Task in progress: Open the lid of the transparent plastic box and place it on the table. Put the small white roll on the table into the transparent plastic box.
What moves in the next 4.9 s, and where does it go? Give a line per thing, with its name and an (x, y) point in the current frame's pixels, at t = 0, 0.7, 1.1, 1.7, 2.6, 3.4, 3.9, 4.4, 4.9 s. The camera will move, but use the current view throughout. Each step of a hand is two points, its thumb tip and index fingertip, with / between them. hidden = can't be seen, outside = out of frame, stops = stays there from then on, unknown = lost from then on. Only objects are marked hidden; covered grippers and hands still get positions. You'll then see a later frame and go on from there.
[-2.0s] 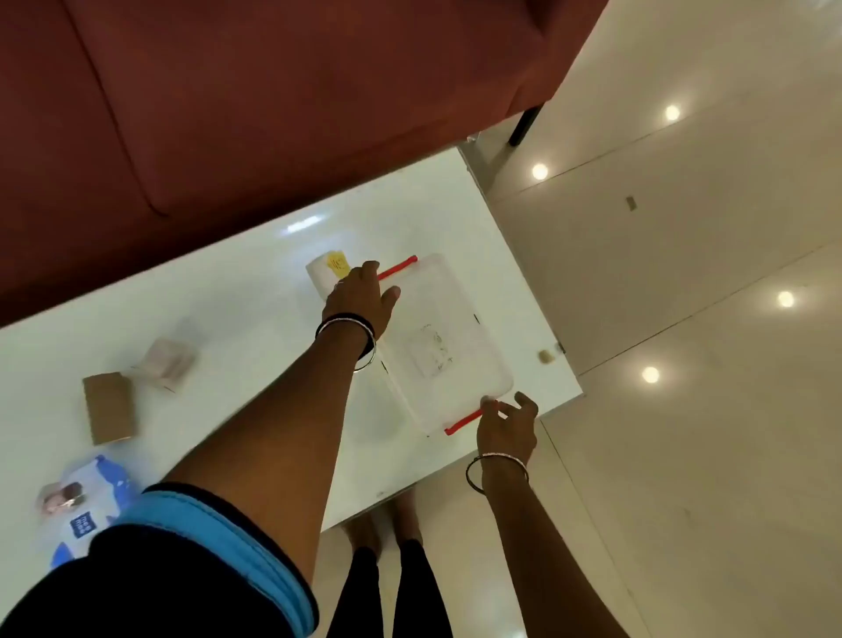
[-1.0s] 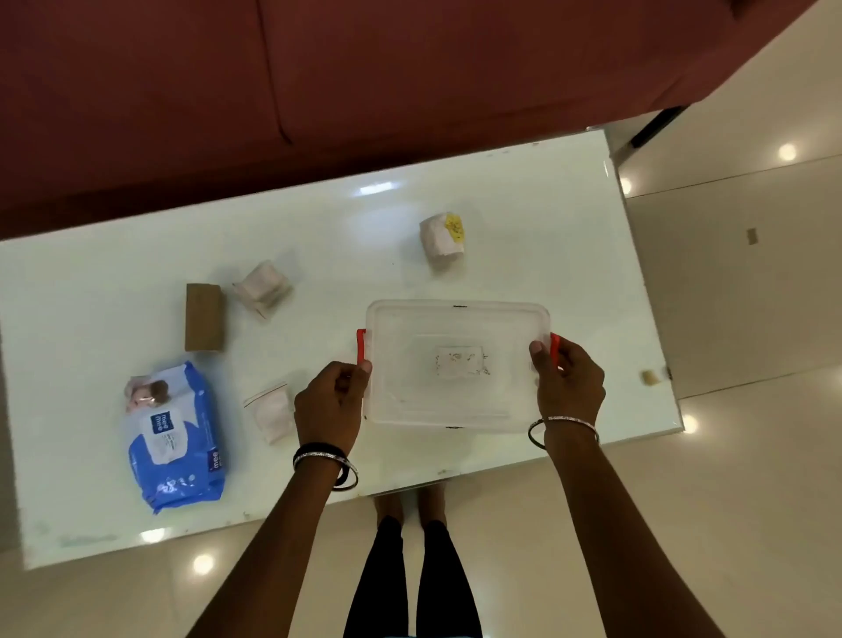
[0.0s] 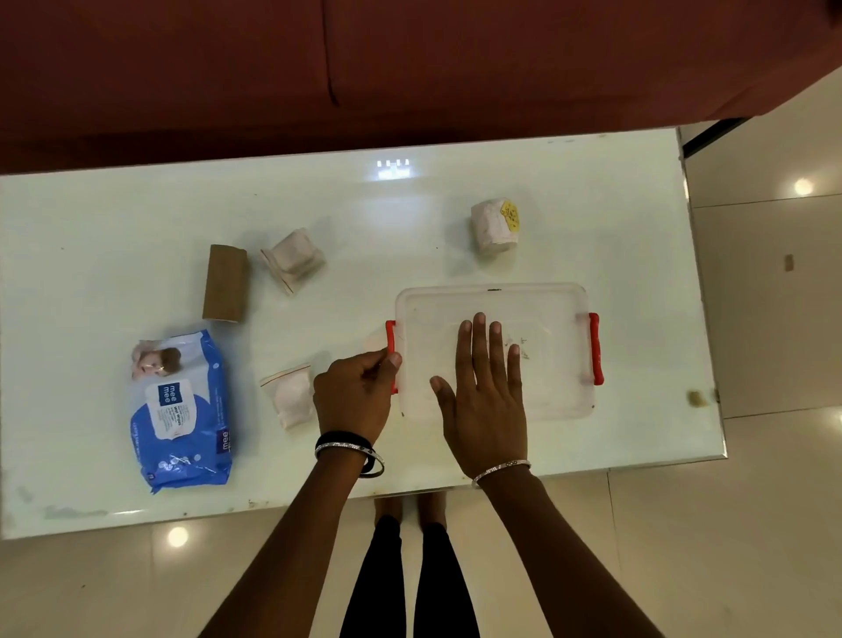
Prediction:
transparent plastic lid: (495, 351) (493, 352) (490, 349) (491, 351) (496, 353) (640, 327) (624, 321) (615, 317) (617, 304)
left hand: (392, 349)/(392, 349) (378, 356)/(384, 355) (381, 355)/(389, 358) (382, 360)/(390, 357) (388, 359)/(395, 364) (379, 361)/(395, 356) (381, 368)/(385, 355) (378, 372)/(385, 355) (362, 368)/(351, 342)
right hand: (439, 375)/(472, 326) (592, 353)/(606, 338) (604, 344)/(588, 354) (561, 345)/(576, 325) (390, 376)/(391, 327) (666, 382)/(665, 321) unknown

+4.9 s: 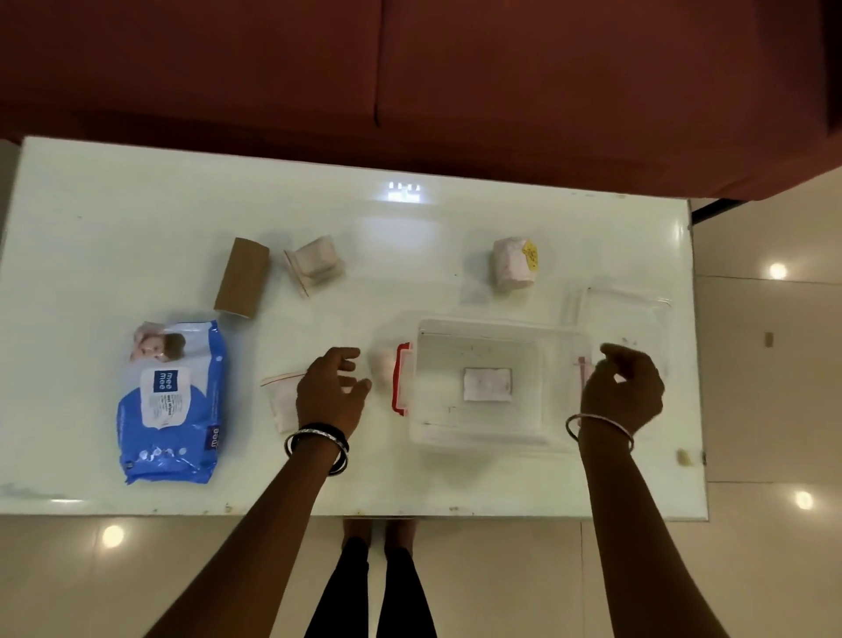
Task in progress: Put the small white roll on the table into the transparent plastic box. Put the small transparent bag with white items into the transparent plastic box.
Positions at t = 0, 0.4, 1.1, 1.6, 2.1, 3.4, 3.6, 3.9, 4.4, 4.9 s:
white roll with yellow label: (514, 262) (514, 262) (524, 265) (451, 364) (432, 353) stops
small white roll: (382, 364) (387, 362) (357, 354) (372, 364) (378, 378) (460, 353) stops
small zip bag with white items: (283, 400) (283, 400) (283, 400) (283, 400) (283, 400) (283, 400) (283, 400) (283, 400) (296, 396) (241, 360)
left hand: (367, 383)/(359, 356) (392, 379)/(387, 338) (377, 374)/(353, 333) (389, 390)/(370, 341) (392, 408)/(380, 355) (403, 405)/(395, 373) (400, 405)/(394, 375) (331, 401)/(327, 387) (310, 395)/(279, 393) (254, 365)/(235, 364)
right hand: (610, 370)/(607, 351) (520, 279)/(545, 241) (504, 273)/(552, 239) (425, 372)/(460, 355) (416, 360)/(449, 350) (452, 354)/(465, 353) (450, 352)/(463, 352) (470, 368)/(470, 359) (378, 290)/(368, 280) (326, 273)/(311, 241)

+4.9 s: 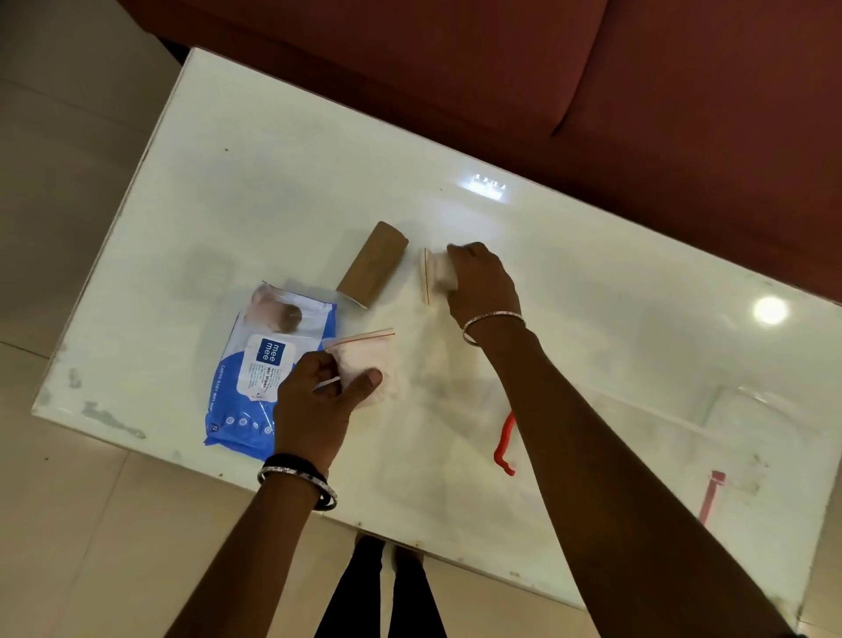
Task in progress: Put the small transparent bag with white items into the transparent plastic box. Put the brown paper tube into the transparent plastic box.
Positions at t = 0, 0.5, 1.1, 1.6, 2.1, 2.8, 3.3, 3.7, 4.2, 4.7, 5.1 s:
small zip bag with white items: (441, 274) (561, 341) (640, 443) (608, 434) stops
small zip bag with white items: (362, 363) (416, 375) (558, 456) (596, 474) (631, 498) (647, 447) stops
brown paper tube: (372, 264) (372, 264) (372, 264) (372, 264) (372, 264) (372, 264) (372, 264) (372, 264) (374, 260) (407, 273) (570, 380)
left hand: (375, 373)/(350, 362) (426, 386)/(411, 366) (563, 470)/(542, 441) (602, 488)/(585, 458) (611, 506)/(622, 469) (577, 437)/(588, 428) (523, 436)/(526, 417) (384, 351)/(382, 336) (366, 299)/(343, 271) (385, 316)/(377, 287) (417, 374)/(424, 362)
right hand: (461, 288)/(454, 248) (524, 346)/(570, 332) (618, 445)/(636, 444) (625, 425)/(635, 435) (636, 509)/(642, 490) (663, 462)/(683, 451) (656, 472)/(651, 463) (558, 378)/(547, 361) (392, 232)/(418, 222) (397, 260)/(418, 254) (562, 387)/(596, 351)

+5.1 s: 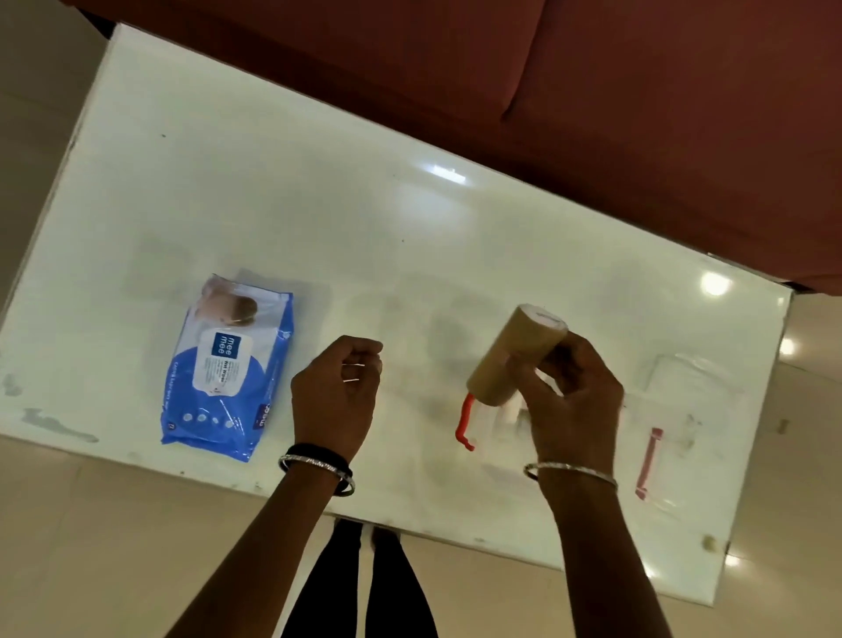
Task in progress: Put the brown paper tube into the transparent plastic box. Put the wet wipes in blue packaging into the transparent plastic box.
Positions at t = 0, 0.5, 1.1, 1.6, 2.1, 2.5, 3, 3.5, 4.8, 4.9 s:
brown paper tube: (516, 355) (518, 443) (507, 447) (524, 459) stops
blue wet wipes pack: (226, 367) (226, 367) (226, 367) (226, 367) (231, 366) (254, 369) (377, 400) (559, 444) (533, 410) (542, 413)
left hand: (373, 358)/(379, 346) (412, 396)/(418, 386) (397, 422)/(406, 412) (257, 423)/(254, 420) (203, 418)/(204, 422) (204, 426)/(202, 422) (284, 436)/(293, 412) (490, 436)/(492, 431) (547, 415)/(547, 396) (599, 401)/(590, 396)
right hand: (509, 362)/(538, 326) (515, 466)/(522, 432) (532, 438)/(522, 434) (316, 375)/(316, 363) (244, 314)/(277, 315) (287, 349)/(304, 338) (420, 421)/(430, 391) (599, 496)/(613, 494) (661, 484)/(661, 484) (693, 505)/(689, 508)

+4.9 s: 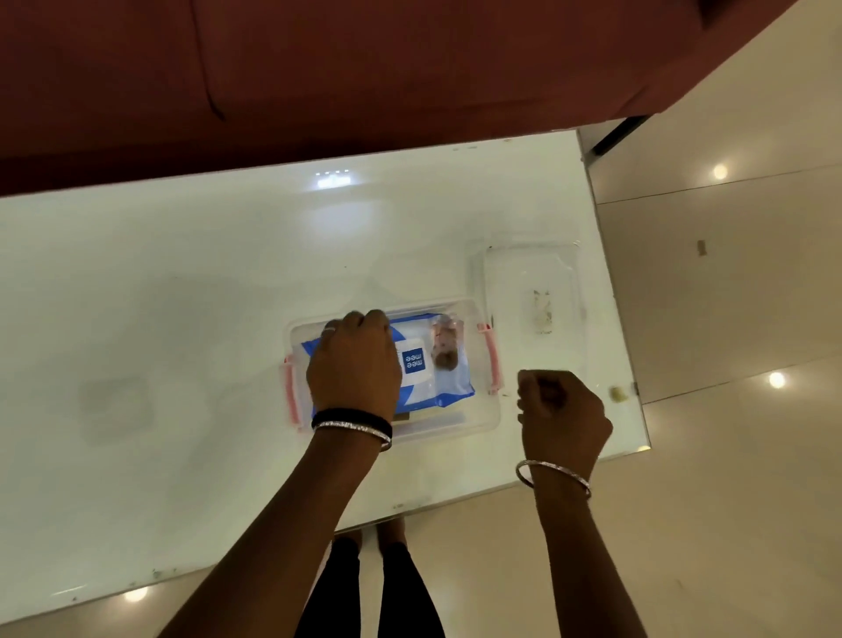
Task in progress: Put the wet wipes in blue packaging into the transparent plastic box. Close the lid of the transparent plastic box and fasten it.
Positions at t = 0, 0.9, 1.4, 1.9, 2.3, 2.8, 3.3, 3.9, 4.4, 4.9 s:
transparent plastic lid: (537, 313) (544, 309) (488, 316) (403, 393) (394, 377) (394, 375) (396, 375) (393, 376) stops
left hand: (381, 330)/(380, 329) (504, 235)/(505, 211) (385, 239)/(404, 238) (308, 411)/(279, 350) (296, 398)/(269, 348) (292, 383)/(282, 365) (291, 383)/(294, 379) (289, 384)/(277, 377) (292, 389)/(267, 368) (279, 386)/(267, 366)
right hand: (527, 375)/(525, 380) (558, 396)/(561, 396) (605, 371)/(604, 341) (494, 377)/(515, 341) (482, 362)/(502, 333) (476, 354)/(494, 342) (466, 359)/(476, 362) (457, 371)/(463, 377) (467, 357)/(486, 348) (468, 360)/(491, 340)

